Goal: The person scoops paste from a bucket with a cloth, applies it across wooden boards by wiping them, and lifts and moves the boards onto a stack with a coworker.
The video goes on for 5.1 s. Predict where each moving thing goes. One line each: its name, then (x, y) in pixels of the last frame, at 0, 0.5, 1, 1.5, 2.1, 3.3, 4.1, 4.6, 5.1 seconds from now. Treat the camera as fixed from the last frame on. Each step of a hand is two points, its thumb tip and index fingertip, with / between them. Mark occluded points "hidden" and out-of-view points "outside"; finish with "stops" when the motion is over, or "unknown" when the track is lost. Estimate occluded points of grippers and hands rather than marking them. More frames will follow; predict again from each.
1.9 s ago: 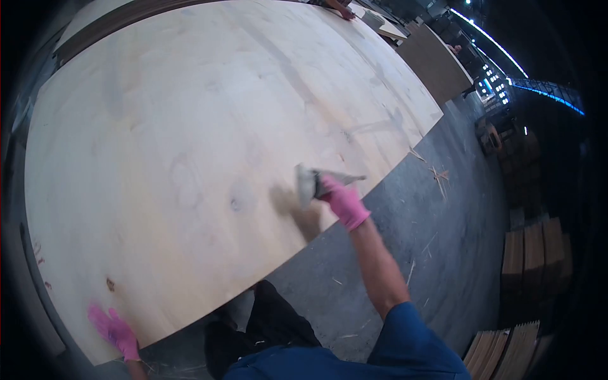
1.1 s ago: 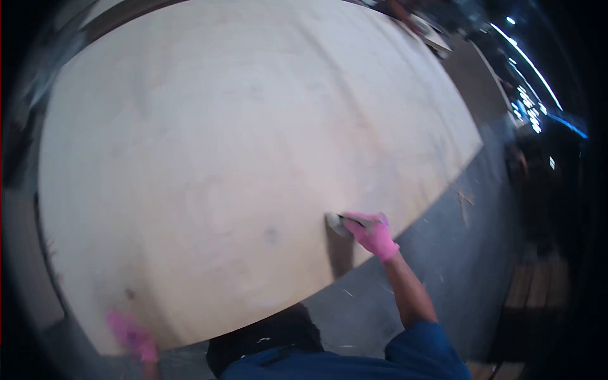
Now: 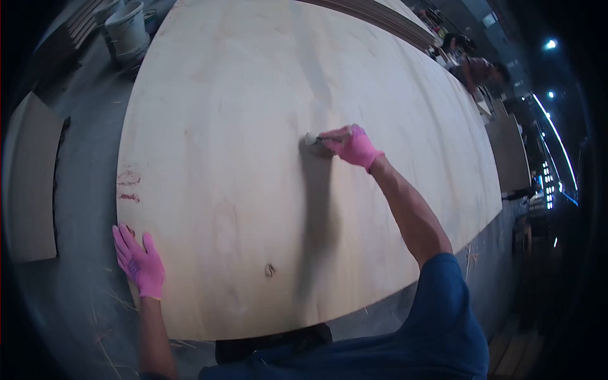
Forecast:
putty scraper with paste: (319, 142) (350, 240) (322, 325) (292, 264) (130, 216) (180, 12) outside outside (106, 4)
left hand: (144, 236)/(120, 224) (137, 280)/(118, 266) (140, 280)/(121, 267) (105, 301)/(101, 286) (68, 242)/(70, 236) (81, 92)/(83, 95) (183, 1)/(183, 6) outside (205, 19)/(203, 22)
right hand: (327, 143)/(323, 140) (351, 232)/(348, 224) (326, 329)/(328, 323) (300, 261)/(307, 258) (130, 217)/(136, 210) (185, 7)/(188, 8) outside outside (109, 0)/(108, 3)

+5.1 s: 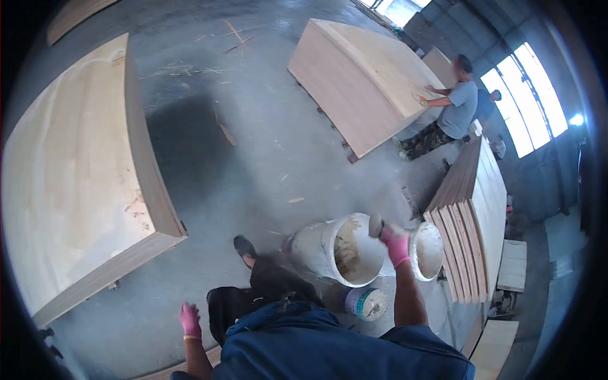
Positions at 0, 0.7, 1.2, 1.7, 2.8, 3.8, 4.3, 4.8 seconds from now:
large plywood sheet: (62, 180) (38, 183) (24, 237) hidden hidden outside outside outside
left hand: (186, 303)/(189, 301) (165, 215)/(176, 213) (148, 279)/(154, 271) outside (251, 368)/(246, 362) outside outside outside
right hand: (382, 234)/(381, 232) (149, 145)/(150, 153) (140, 188)/(135, 214) (108, 181)/(102, 195) unknown

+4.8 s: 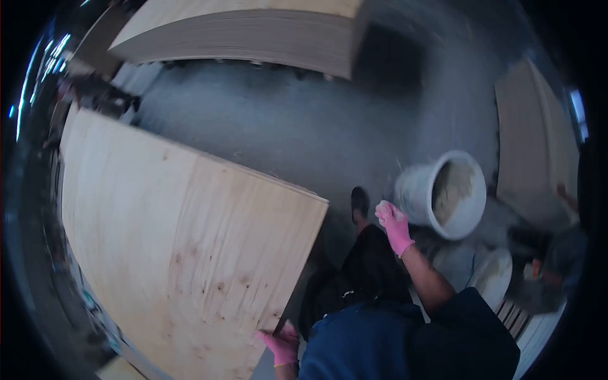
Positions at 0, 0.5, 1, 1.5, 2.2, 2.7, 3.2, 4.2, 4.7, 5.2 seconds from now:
putty scraper with paste: hidden hidden hidden hidden (440, 184) (446, 188) (416, 197) (318, 266) (327, 363) (498, 246)
large plywood sheet: (161, 237) (295, 163) (242, 34) stops
left hand: (261, 328)/(272, 318) (338, 215)/(325, 182) (332, 215)/(329, 187) (367, 217)/(360, 191) (406, 194)/(399, 182) (438, 196)/(431, 185) (434, 199)/(427, 188) (329, 347)/(319, 340) outside (368, 379)/(311, 369)
right hand: (383, 207)/(377, 205) (401, 244)/(396, 241) (403, 238)/(399, 236) (451, 191)/(448, 192) (437, 183)/(440, 187) (445, 191)/(447, 188) (417, 193)/(417, 193) (325, 256)/(295, 261) (341, 364)/(276, 366) (518, 239)/(489, 231)

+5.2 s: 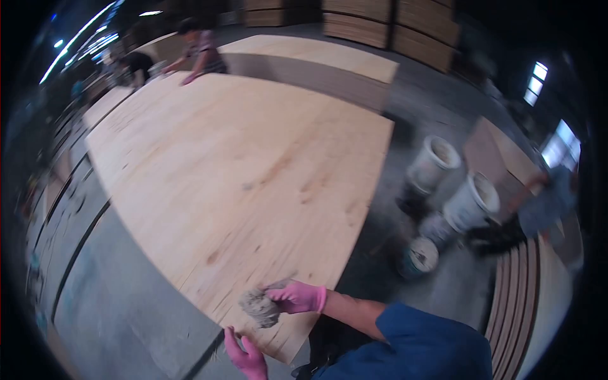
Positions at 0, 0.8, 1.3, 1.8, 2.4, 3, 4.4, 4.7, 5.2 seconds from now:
putty scraper with paste: (263, 303) (311, 296) (260, 332) (267, 176) (205, 238) (138, 229) (126, 173) (104, 190) (119, 141)
left hand: (242, 340)/(227, 329) (176, 238)/(167, 221) (176, 238)/(167, 221) (161, 186)/(154, 176) (158, 188)/(155, 176) (121, 183)/(121, 172) (117, 156)/(117, 148) (105, 155)/(106, 149) (104, 144)/(104, 138)
right hand: (272, 304)/(261, 300) (316, 290)/(317, 290) (257, 333)/(263, 325) (274, 170)/(272, 169) (204, 240)/(212, 239) (136, 229)/(141, 230) (123, 174)/(128, 173) (102, 191)/(105, 191) (118, 143)/(121, 139)

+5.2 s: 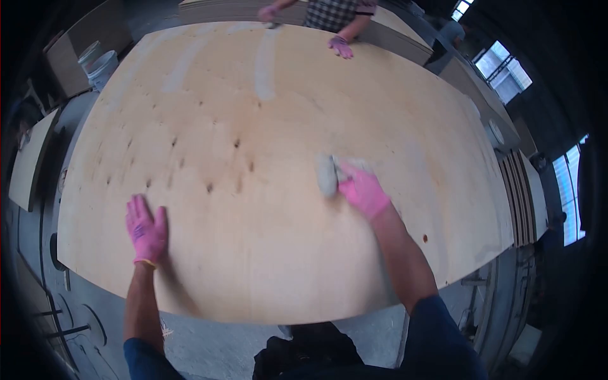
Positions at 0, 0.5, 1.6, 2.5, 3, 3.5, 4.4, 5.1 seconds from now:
putty scraper with paste: (333, 176) (254, 110) (150, 262) (156, 123) (97, 143) (96, 126) (64, 257) (91, 183)
left hand: (160, 211)/(138, 196) (131, 204)/(111, 195) (78, 195)/(73, 179) (76, 166)/(70, 153) (70, 169)/(67, 155) (66, 178)/(63, 168) (62, 202)/(63, 191) (50, 169)/(53, 166)
right hand: (340, 184)/(335, 169) (253, 102)/(257, 99) (153, 262)/(156, 260) (149, 119)/(171, 115) (96, 141)/(102, 136) (93, 122)/(101, 117) (63, 265)/(63, 254) (89, 181)/(94, 184)

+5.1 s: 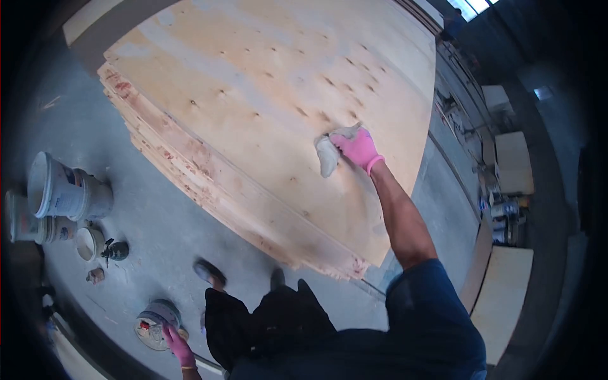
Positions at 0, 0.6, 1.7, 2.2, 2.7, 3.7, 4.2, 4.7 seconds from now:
putty scraper with paste: (332, 150) (194, 173) (73, 30) hidden hidden (76, 25) stops
left hand: (170, 327)/(163, 321) (64, 137)/(66, 131) (36, 85)/(38, 86) unknown
right hand: (339, 142)/(341, 142) (199, 174)/(197, 175) (74, 28)/(74, 29) unknown

